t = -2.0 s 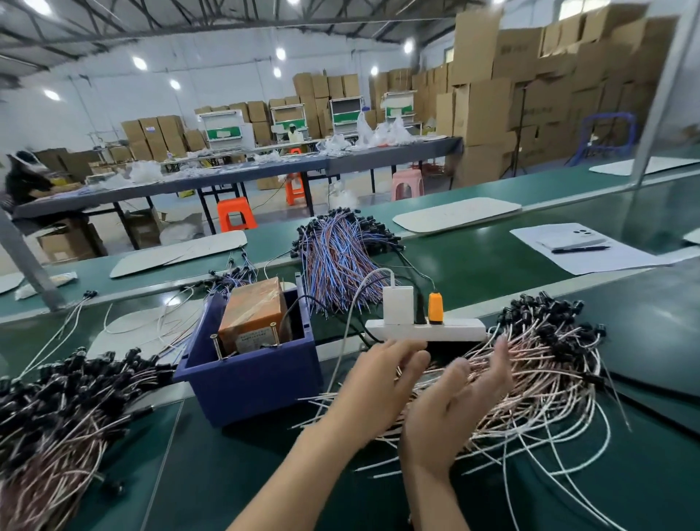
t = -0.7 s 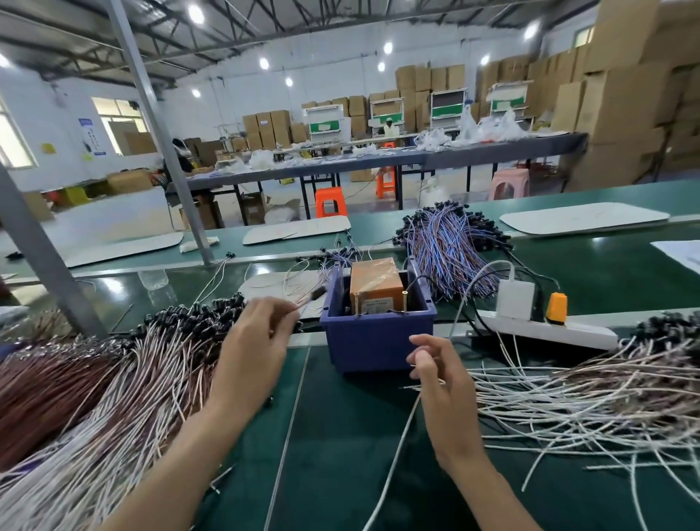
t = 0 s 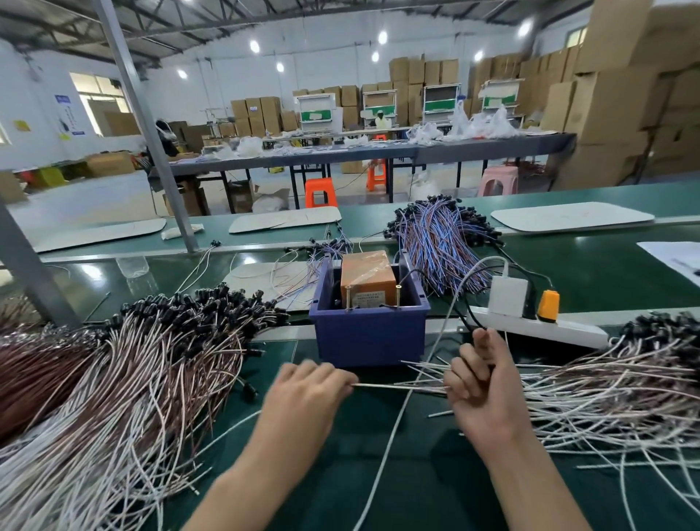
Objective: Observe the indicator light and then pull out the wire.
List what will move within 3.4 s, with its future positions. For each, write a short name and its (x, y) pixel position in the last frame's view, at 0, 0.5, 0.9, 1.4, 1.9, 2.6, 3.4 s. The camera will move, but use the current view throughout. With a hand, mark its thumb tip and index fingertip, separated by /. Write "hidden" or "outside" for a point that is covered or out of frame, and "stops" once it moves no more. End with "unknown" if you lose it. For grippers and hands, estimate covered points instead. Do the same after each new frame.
white and brown wire with black indicator lamp: (394, 388) (374, 394) (373, 360) (364, 360) (367, 401) (361, 399) (360, 399)
left hand: (350, 402)/(354, 390) (381, 364)/(392, 349) (360, 342)/(363, 327) (314, 337)/(336, 333) (305, 346)/(286, 386) (310, 333)/(291, 371) (313, 334)/(293, 372)
right hand: (484, 326)/(474, 336) (391, 346)/(366, 367) (382, 354)/(363, 363) (380, 357)/(366, 354) (431, 334)/(420, 320) (409, 323)/(408, 323) (405, 328)/(409, 322)

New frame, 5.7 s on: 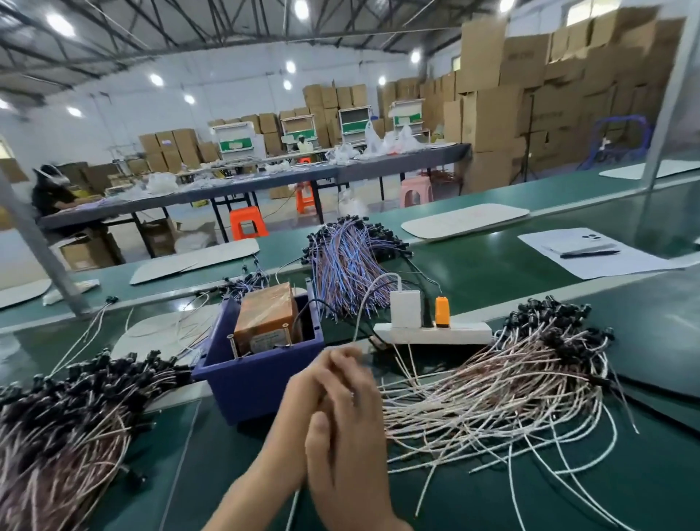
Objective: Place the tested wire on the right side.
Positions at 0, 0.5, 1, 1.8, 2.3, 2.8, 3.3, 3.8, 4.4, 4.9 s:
white and brown wire with black indicator lamp: hidden hidden hidden (104, 393) (230, 491) (247, 432) (221, 420) (209, 458) (253, 444) (259, 442)
left hand: (352, 382)/(370, 361) (151, 460)/(147, 442) (129, 465)/(117, 450) (118, 435)/(104, 413) (314, 481)/(330, 448) (283, 440)/(297, 409) (243, 436)/(260, 408) (133, 456)/(88, 389) (192, 395)/(192, 388) (217, 387)/(214, 386)
right hand: (322, 411)/(322, 362) (295, 427)/(277, 409) (302, 425)/(283, 407) (308, 411)/(282, 402) (328, 376)/(315, 370) (348, 377)/(323, 359) (258, 434)/(237, 443) (249, 454)/(235, 463) (312, 384)/(308, 367) (304, 379)/(302, 373)

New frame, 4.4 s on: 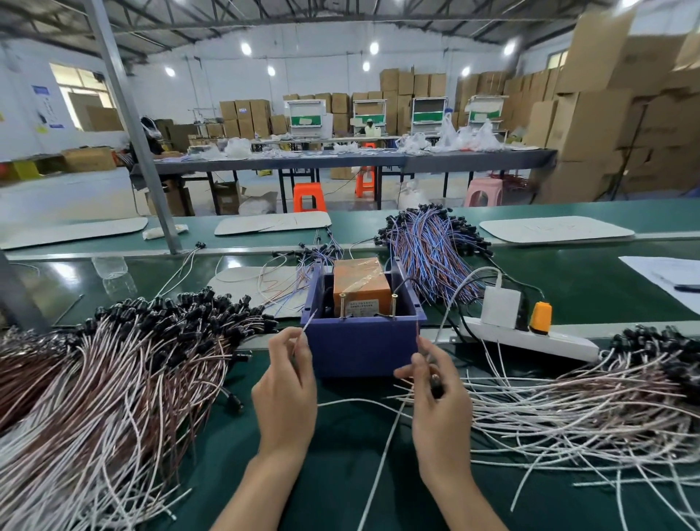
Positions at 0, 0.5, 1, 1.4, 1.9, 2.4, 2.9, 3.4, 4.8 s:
white and brown wire with black indicator lamp: (355, 401) (358, 400) (361, 401) (360, 398) (311, 383) (346, 390) (443, 403) (519, 344) hidden
left hand: (305, 341)/(302, 336) (324, 341)/(320, 339) (327, 344)/(322, 340) (311, 339)/(308, 336) (386, 375)/(385, 340) (421, 408)/(431, 388) (428, 403)/(423, 401) (522, 348)/(517, 349) (235, 378)/(223, 362)
right hand: (419, 358)/(412, 341) (408, 352)/(405, 346) (405, 354)/(404, 352) (414, 351)/(410, 341) (450, 345)/(432, 338) (459, 344)/(431, 334) (522, 349)/(496, 344) (579, 373)/(628, 363) (397, 385)/(380, 373)

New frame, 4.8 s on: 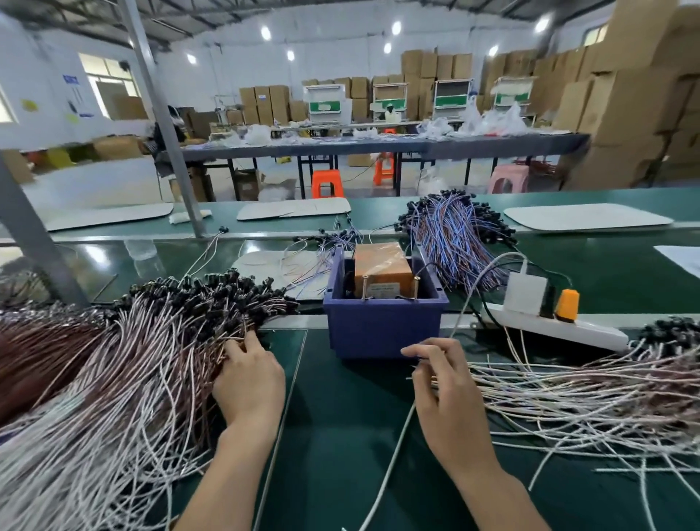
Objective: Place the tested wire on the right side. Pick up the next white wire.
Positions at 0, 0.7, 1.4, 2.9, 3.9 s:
white and brown wire with black indicator lamp: hidden (359, 349) (361, 390) (340, 392) (393, 403)
left hand: (260, 354)/(248, 339) (394, 388)/(406, 345) (402, 395)/(428, 368) (288, 368)/(261, 303) (365, 412)/(377, 414)
right hand: (417, 365)/(401, 353) (423, 342)/(389, 340) (454, 335)/(432, 348) (359, 396)/(351, 396) (390, 362)/(374, 353)

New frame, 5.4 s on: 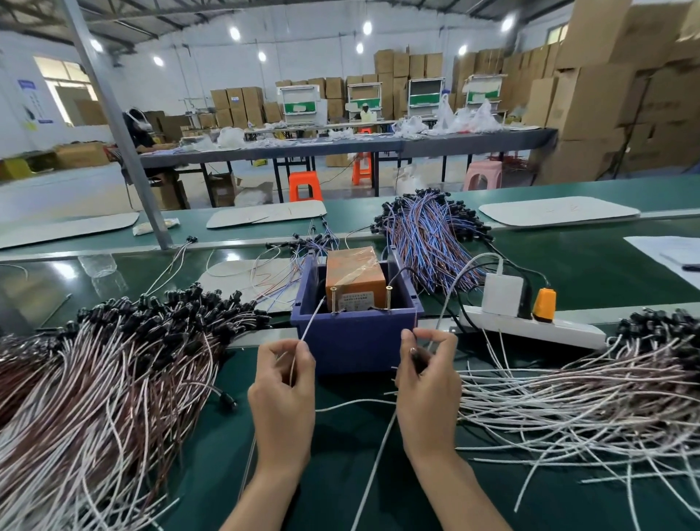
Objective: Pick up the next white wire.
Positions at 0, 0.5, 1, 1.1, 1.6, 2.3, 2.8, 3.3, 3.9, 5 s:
white and brown wire with black indicator lamp: (355, 401) (357, 409) (355, 410) (355, 410) (353, 409) (321, 429) (459, 424) (608, 318) hidden hidden
left hand: (304, 345)/(304, 354) (308, 347)/(306, 356) (311, 350)/(310, 358) (311, 350)/(308, 356) (297, 346)/(298, 353) (415, 430)/(431, 391) (417, 434)/(410, 433) (611, 319)/(593, 318) (296, 389)/(298, 372) (249, 367)/(251, 347)
right hand: (405, 338)/(412, 337) (411, 342)/(410, 326) (404, 345)/(401, 324) (406, 353)/(401, 326) (406, 339)/(401, 323) (460, 375)/(430, 371) (565, 380)/(519, 396) (666, 442)/(654, 408) (435, 421)/(416, 405) (405, 364)/(381, 362)

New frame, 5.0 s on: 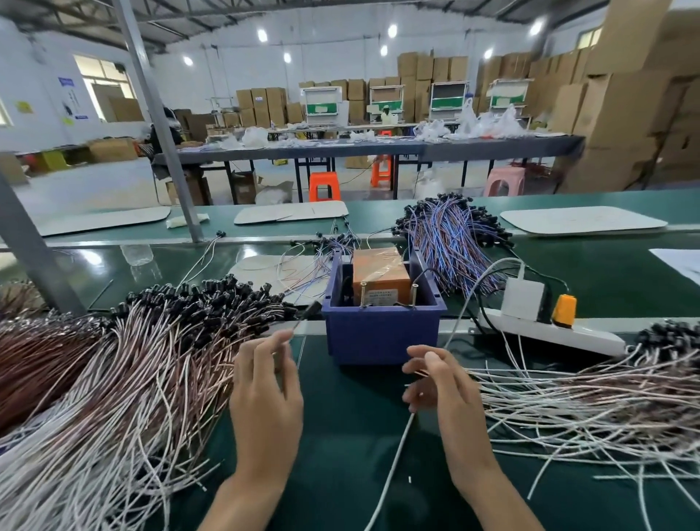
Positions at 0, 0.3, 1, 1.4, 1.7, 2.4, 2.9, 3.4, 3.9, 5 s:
white and brown wire with black indicator lamp: (295, 326) (333, 394) (371, 385) (368, 372) (364, 369) (360, 378) (336, 403) (340, 425) (359, 390) (378, 388)
left hand: (286, 350)/(288, 332) (390, 396)/(403, 385) (411, 408)/(429, 391) (400, 396)/(418, 391) (389, 386)/(409, 385) (339, 366)/(351, 354) (265, 358)/(243, 333) (289, 355)/(247, 328) (293, 344)/(299, 351) (347, 325)/(343, 331)
right hand: (427, 356)/(406, 353) (412, 348)/(380, 342) (456, 339)/(424, 339) (456, 340)/(421, 340) (447, 343)/(411, 345) (378, 388)/(371, 377) (375, 397)/(372, 385) (399, 435)/(379, 396) (425, 356)/(419, 361) (423, 329)/(420, 335)

